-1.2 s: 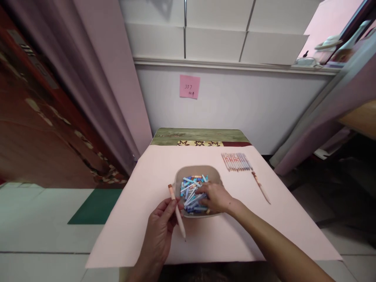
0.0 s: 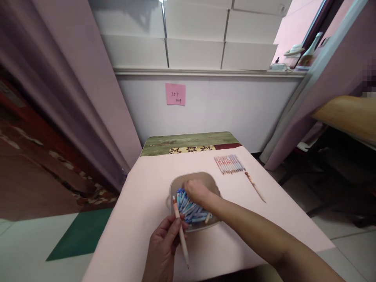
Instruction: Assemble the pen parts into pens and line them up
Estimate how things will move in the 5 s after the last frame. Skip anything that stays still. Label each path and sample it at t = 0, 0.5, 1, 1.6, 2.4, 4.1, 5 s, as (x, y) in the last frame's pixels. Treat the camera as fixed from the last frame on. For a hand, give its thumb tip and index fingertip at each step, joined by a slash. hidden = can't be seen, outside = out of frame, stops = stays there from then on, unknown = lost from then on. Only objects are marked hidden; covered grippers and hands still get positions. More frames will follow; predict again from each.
peach pen: (181, 231) (201, 241) (208, 249) (216, 262) (215, 216) (257, 181) (252, 180)
brown pen topper: hidden (200, 193) (205, 194) (204, 206) (196, 189) (246, 173) (245, 173)
left hand: (182, 219)/(184, 217) (202, 222)/(203, 220) (206, 229)/(206, 226) (210, 235)/(210, 231) (211, 225)/(204, 212) unknown
right hand: (190, 190)/(187, 191) (204, 189)/(198, 184) (209, 193)/(205, 189) (211, 208)/(202, 191) (216, 229)/(217, 230) (257, 185)/(257, 186) (274, 184)/(273, 187)

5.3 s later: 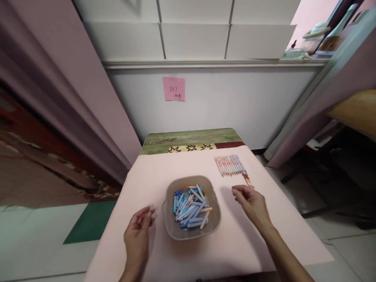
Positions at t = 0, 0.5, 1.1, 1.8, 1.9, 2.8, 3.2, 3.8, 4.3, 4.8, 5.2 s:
short peach upper pen barrel: hidden hidden (193, 198) (186, 206) (189, 205) (173, 197) (175, 198) (167, 197) (165, 204) (161, 202) (160, 204)
left hand: (151, 211)/(148, 208) (166, 202)/(164, 197) (184, 197)/(187, 197) (190, 207)/(191, 205) (191, 209)/(193, 207) (179, 200)/(179, 199) (180, 201)/(180, 201) (173, 199)/(171, 196) (167, 206)/(172, 203) (164, 205)/(167, 205) (165, 206)/(165, 205)
right hand: (235, 191)/(233, 190) (191, 198)/(189, 201) (194, 193)/(194, 201) (191, 201)/(194, 198) (193, 197)/(195, 194) (212, 189)/(207, 181) (205, 193)/(202, 193) (204, 192)/(199, 193) (214, 184)/(210, 185) (213, 184)/(210, 184) (208, 188)/(205, 189)

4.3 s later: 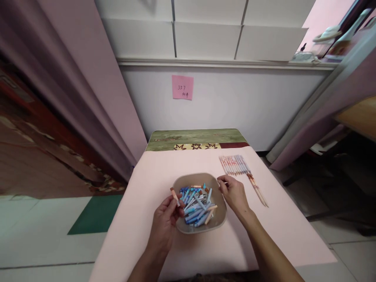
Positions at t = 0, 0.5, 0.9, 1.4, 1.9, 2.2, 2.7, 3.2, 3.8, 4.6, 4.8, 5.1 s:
short peach upper pen barrel: (175, 197) (171, 195) (171, 197) (170, 198) (169, 198) (169, 198) (180, 193) (192, 198) (194, 200) (188, 198) (183, 197) (178, 197)
left hand: (178, 198)/(181, 196) (175, 197)/(177, 198) (176, 198)/(175, 198) (175, 198)/(175, 197) (173, 198)/(174, 197) (175, 198)/(175, 197) (186, 195)/(182, 195) (193, 196)/(193, 196) (195, 199)/(195, 198) (188, 197)/(189, 199) (183, 197)/(183, 198) (177, 197)/(177, 197)
right hand: (221, 181)/(217, 182) (220, 181)/(216, 181) (215, 184)/(212, 186) (206, 187)/(205, 190) (194, 189)/(195, 192) (195, 193)/(194, 195) (199, 191)/(198, 187) (206, 201)/(205, 199) (204, 205)/(198, 198) (216, 196)/(212, 189) (223, 187)/(220, 185) (210, 193)/(206, 194)

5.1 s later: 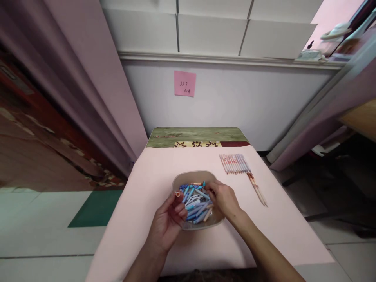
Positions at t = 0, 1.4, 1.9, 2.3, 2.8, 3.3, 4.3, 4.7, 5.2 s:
short peach upper pen barrel: (177, 193) (173, 195) (174, 194) (174, 195) (178, 196) (183, 198) (174, 193) (172, 193) (170, 192)
left hand: (177, 194)/(177, 193) (174, 194)/(173, 194) (174, 193)/(174, 194) (174, 195)/(173, 195) (178, 196)/(179, 196) (186, 198)/(184, 198) (173, 191)/(173, 193) stops
right hand: (210, 190)/(206, 191) (200, 191)/(201, 188) (205, 188)/(204, 190) (201, 187)/(201, 188) (200, 187)/(198, 186) (197, 203)/(198, 205) (212, 177)/(212, 180) (197, 189)/(196, 190) (191, 188)/(189, 191)

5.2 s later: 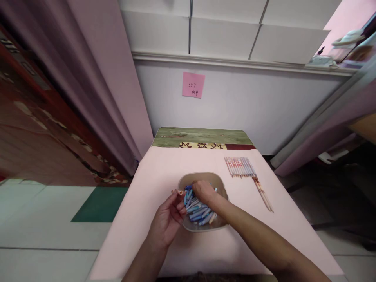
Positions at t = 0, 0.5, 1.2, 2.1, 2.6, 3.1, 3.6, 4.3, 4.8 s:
short peach upper pen barrel: (179, 192) (179, 192) (197, 197) (194, 198) (198, 200) (201, 205) (188, 195) (188, 201) (189, 201)
left hand: (179, 192)/(179, 193) (180, 192)/(180, 193) (199, 197)/(198, 197) (197, 197)/(194, 197) (200, 200)/(197, 200) (207, 206)/(204, 207) (191, 195)/(189, 197) (188, 201)/(188, 201) (190, 201)/(190, 198)
right hand: (197, 189)/(195, 192) (195, 193)/(194, 192) (208, 198)/(207, 200) (205, 202)/(202, 201) (211, 206)/(205, 204) (212, 209)/(214, 213) (237, 185)/(234, 190) (213, 188)/(210, 188) (218, 197)/(214, 193)

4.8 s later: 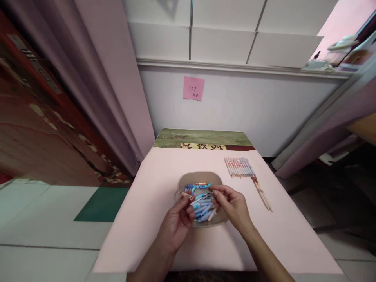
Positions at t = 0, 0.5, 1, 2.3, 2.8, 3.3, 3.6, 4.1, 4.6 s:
short peach upper pen barrel: (187, 196) (183, 194) (179, 194) (182, 196) (183, 196) (178, 196) (179, 196) (180, 196) (185, 200)
peach lower pen barrel: (212, 215) (212, 215) (212, 215) (214, 193) (224, 191) hidden hidden hidden hidden
left hand: (189, 196)/(188, 194) (185, 195)/(186, 192) (180, 195)/(182, 193) (183, 197)/(184, 195) (184, 197)/(184, 196) (180, 198)/(181, 196) (180, 197)/(181, 195) (182, 198)/(182, 195) (189, 201)/(188, 200)
right hand: (215, 192)/(212, 189) (224, 187)/(222, 186) (209, 187)/(205, 184) (217, 194)/(220, 193) (227, 185)/(224, 184) unknown

